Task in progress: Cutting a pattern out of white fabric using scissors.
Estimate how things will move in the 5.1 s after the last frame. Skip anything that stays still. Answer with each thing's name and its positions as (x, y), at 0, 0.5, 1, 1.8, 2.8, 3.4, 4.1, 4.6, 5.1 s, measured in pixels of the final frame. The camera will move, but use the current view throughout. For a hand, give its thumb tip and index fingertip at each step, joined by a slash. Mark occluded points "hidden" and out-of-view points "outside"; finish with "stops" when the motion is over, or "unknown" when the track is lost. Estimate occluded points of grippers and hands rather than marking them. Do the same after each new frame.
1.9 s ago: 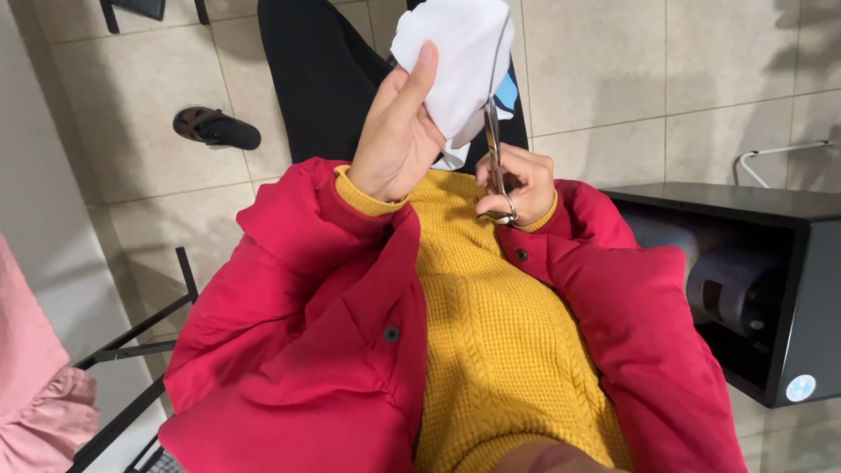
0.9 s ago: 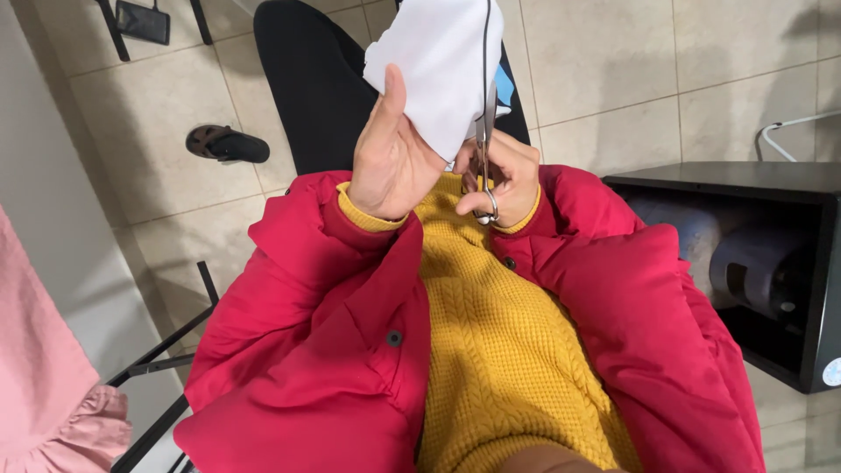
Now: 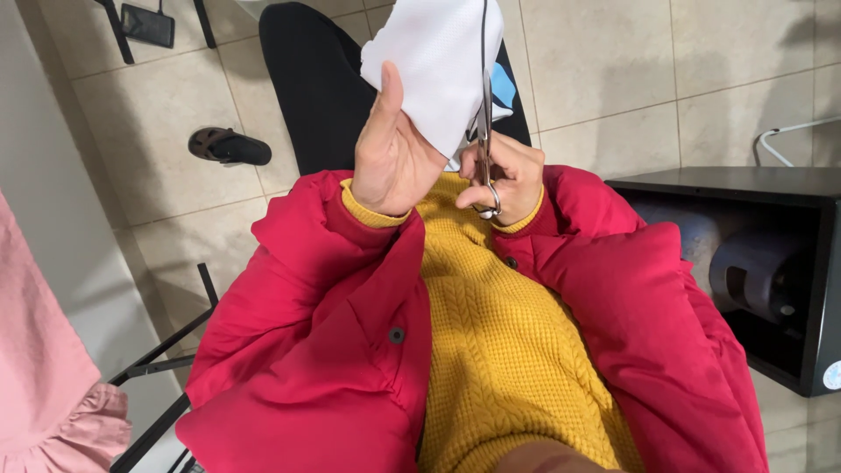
white fabric with black outline: (438, 71) (447, 76) (447, 77) (449, 80) (445, 93) (460, 87) (600, 55) (488, 77) (458, 102)
metal scissors: (485, 142) (493, 142) (493, 137) (491, 134) (471, 181) (523, 130) outside (558, 139) (498, 176)
left hand: (381, 69)/(442, 49) (392, 83)/(455, 83) (394, 85)/(457, 89) (402, 96)/(462, 101) (407, 65)/(440, 56) (452, 105)/(463, 69) unknown
right hand: (453, 202)/(469, 167) (469, 202)/(463, 156) (466, 193)/(467, 149) (471, 189)/(464, 143) (467, 228)/(472, 187) (470, 155)/(508, 95) outside (532, 141)/(550, 119) (495, 204)/(497, 164)

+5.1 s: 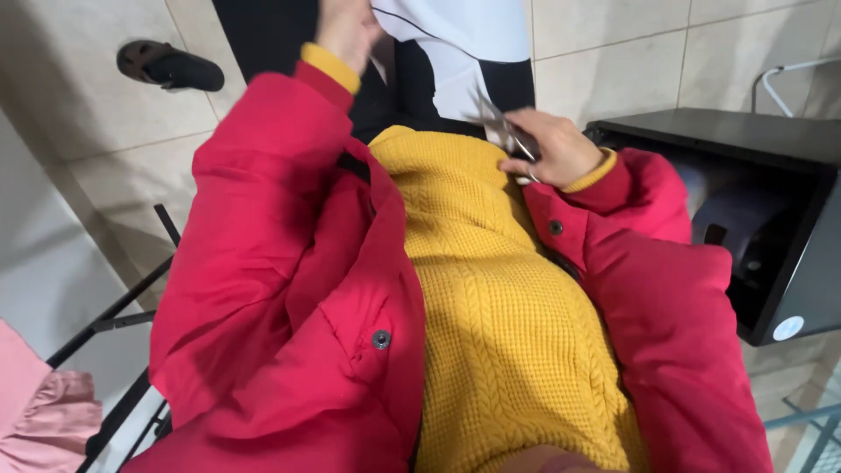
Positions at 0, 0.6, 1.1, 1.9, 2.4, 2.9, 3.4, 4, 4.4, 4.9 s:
white fabric with black outline: (463, 33) (468, 71) (458, 85) (462, 91) (467, 92) (471, 92) (475, 96) (475, 94) (477, 88) (476, 81)
metal scissors: (507, 131) (574, 104) (529, 108) (506, 89) (514, 88) (511, 85) (516, 85) (512, 86) (504, 80) (508, 79)
left hand: outside (418, 51)/(425, 60) (448, 83)/(433, 109) (452, 91)/(434, 118) (456, 91)/(434, 120) (467, 92)/(456, 114) (471, 94)/(457, 114) (474, 95)/(459, 115) stops
right hand: (501, 165)/(507, 117) (557, 138)/(545, 93) (540, 142)/(520, 117) (514, 126)/(512, 105) (519, 124)/(524, 105) (513, 123)/(516, 103) (516, 121)/(521, 101) (508, 120)/(514, 99) (497, 114)/(507, 94) (501, 114)/(518, 94)

